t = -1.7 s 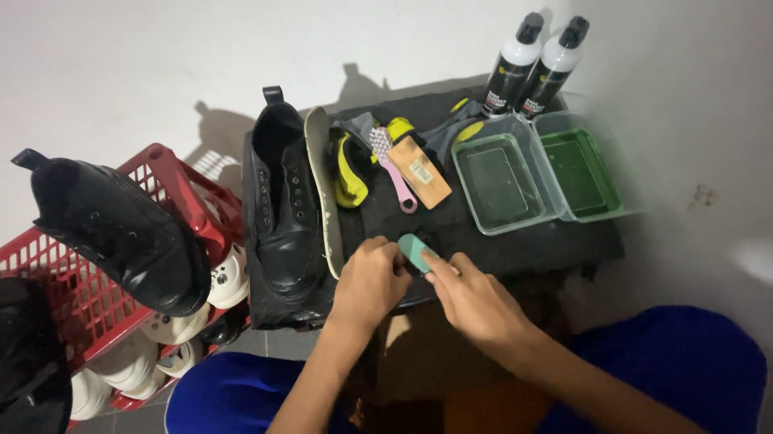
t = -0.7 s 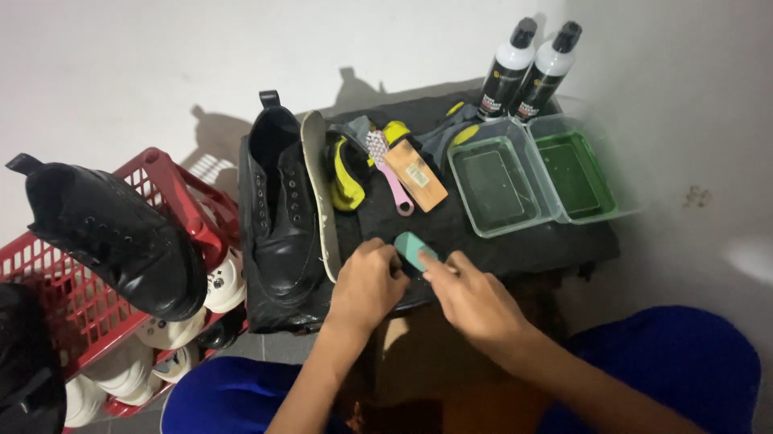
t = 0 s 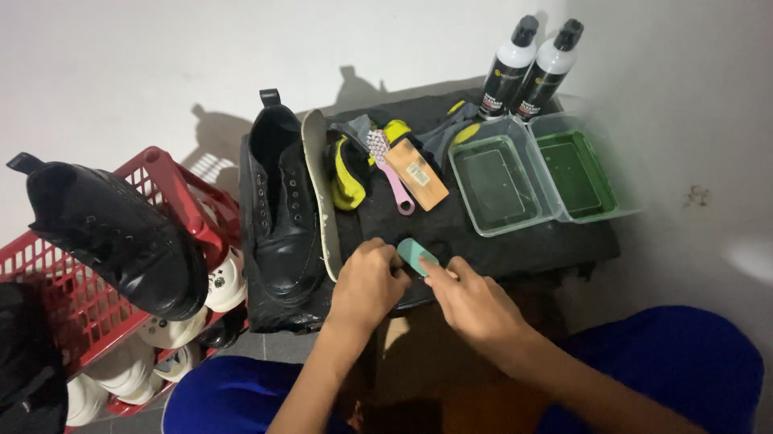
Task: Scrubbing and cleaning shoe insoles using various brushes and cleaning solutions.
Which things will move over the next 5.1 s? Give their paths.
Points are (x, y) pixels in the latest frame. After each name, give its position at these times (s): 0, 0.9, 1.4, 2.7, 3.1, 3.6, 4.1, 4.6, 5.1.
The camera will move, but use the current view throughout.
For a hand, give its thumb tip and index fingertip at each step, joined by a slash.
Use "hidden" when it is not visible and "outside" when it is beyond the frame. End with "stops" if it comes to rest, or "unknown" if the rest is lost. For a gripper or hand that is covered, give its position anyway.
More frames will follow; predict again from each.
teal scrub brush: (417, 256) (429, 244) (419, 255) (431, 243) (429, 247) (437, 242) (448, 232) (418, 255) (424, 249)
bunch of black shoelaces: (406, 266) (407, 260) (401, 253) (402, 247) (402, 246) (404, 242) (406, 244) (397, 247) (401, 248)
right hand: (433, 278)/(429, 269) (447, 273)/(434, 256) (433, 283)/(433, 275) (446, 273)/(438, 253) (437, 275)/(436, 255) (449, 269)/(446, 250) (459, 259)/(456, 238) (433, 285)/(428, 266) (437, 275)/(432, 257)

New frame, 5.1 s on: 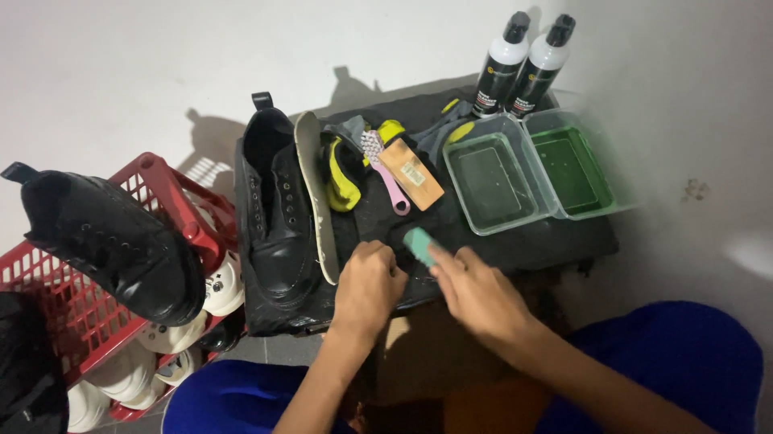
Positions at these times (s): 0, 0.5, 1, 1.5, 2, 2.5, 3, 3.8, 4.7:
bunch of black shoelaces: (399, 245) (401, 247) (394, 245) (397, 248) (401, 248) (402, 250) (408, 247) (409, 262) (414, 251)
left hand: (388, 271)/(388, 274) (389, 272)/(389, 274) (390, 267)/(383, 234) (402, 255)/(384, 235) (403, 260)/(396, 243) (400, 262)/(403, 257) (399, 268)/(400, 273) (400, 260)/(406, 257) (403, 270)/(406, 265)
right hand: (435, 272)/(429, 254) (443, 261)/(441, 242) (436, 275)/(428, 257) (442, 269)/(437, 255) (443, 272)/(435, 255) (441, 269)/(433, 250) (444, 269)/(437, 247) (427, 275)/(424, 255) (442, 265)/(435, 243)

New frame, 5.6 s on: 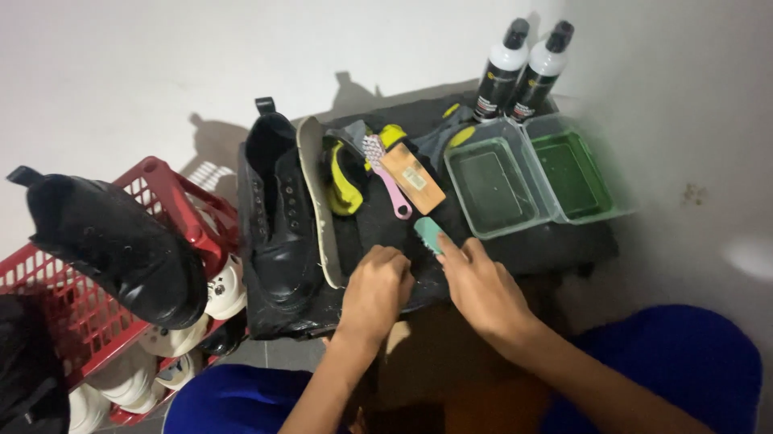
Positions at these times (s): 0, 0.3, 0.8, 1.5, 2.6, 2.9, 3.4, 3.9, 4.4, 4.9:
teal scrub brush: (431, 236) (435, 235) (416, 247) (421, 246) (423, 248) (415, 254) (435, 237) (411, 252) (432, 239) (418, 243)
bunch of black shoelaces: (414, 252) (416, 251) (414, 266) (411, 262) (406, 256) (405, 264) (410, 250) (404, 265) (411, 250) (407, 256)
right hand: (444, 262)/(442, 243) (449, 259)/(446, 240) (433, 275)/(425, 252) (435, 270)/(430, 245) (433, 278)/(430, 262) (429, 281)/(420, 265) (446, 263)/(444, 242) (428, 280)/(421, 257) (440, 264)/(437, 241) (436, 272)/(426, 250)

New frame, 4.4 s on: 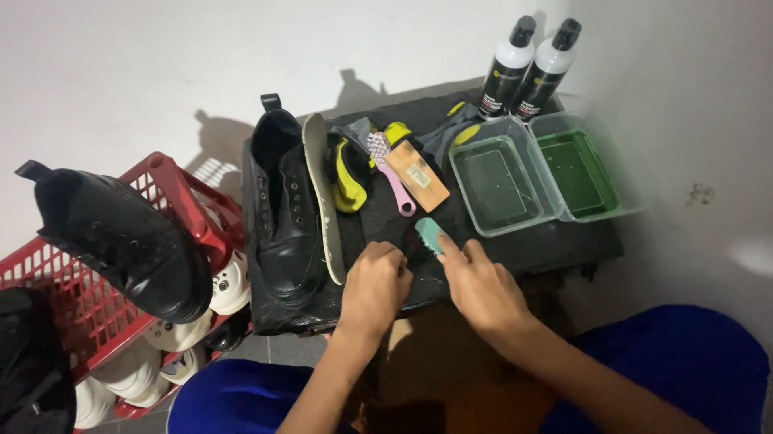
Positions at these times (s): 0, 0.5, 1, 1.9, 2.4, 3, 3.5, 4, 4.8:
teal scrub brush: (432, 237) (418, 241) (419, 241) (422, 243) (420, 248) (436, 223) (463, 210) (461, 212) (424, 244)
left hand: (398, 270)/(400, 269) (399, 274)/(400, 271) (399, 270)/(399, 272) (399, 275)/(399, 276) (396, 275)/(396, 276) (389, 266)/(386, 262) (414, 253)/(413, 248) (413, 253)/(413, 243) (408, 259)/(404, 261)
right hand: (440, 262)/(437, 240) (436, 271)/(426, 249) (435, 266)/(428, 247) (439, 271)/(433, 249) (430, 273)/(431, 255) (448, 255)/(445, 224) (473, 235)/(471, 208) (471, 238)/(470, 211) (438, 271)/(433, 256)

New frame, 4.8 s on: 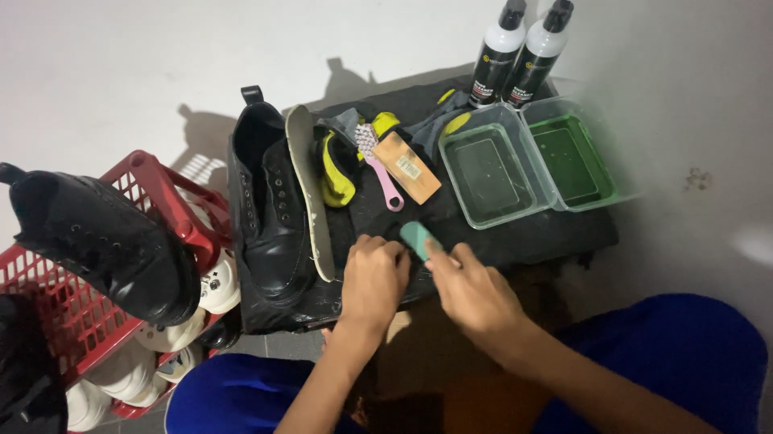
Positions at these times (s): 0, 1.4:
teal scrub brush: (419, 240) (437, 237)
right hand: (433, 267)/(429, 252) (448, 263)/(447, 242)

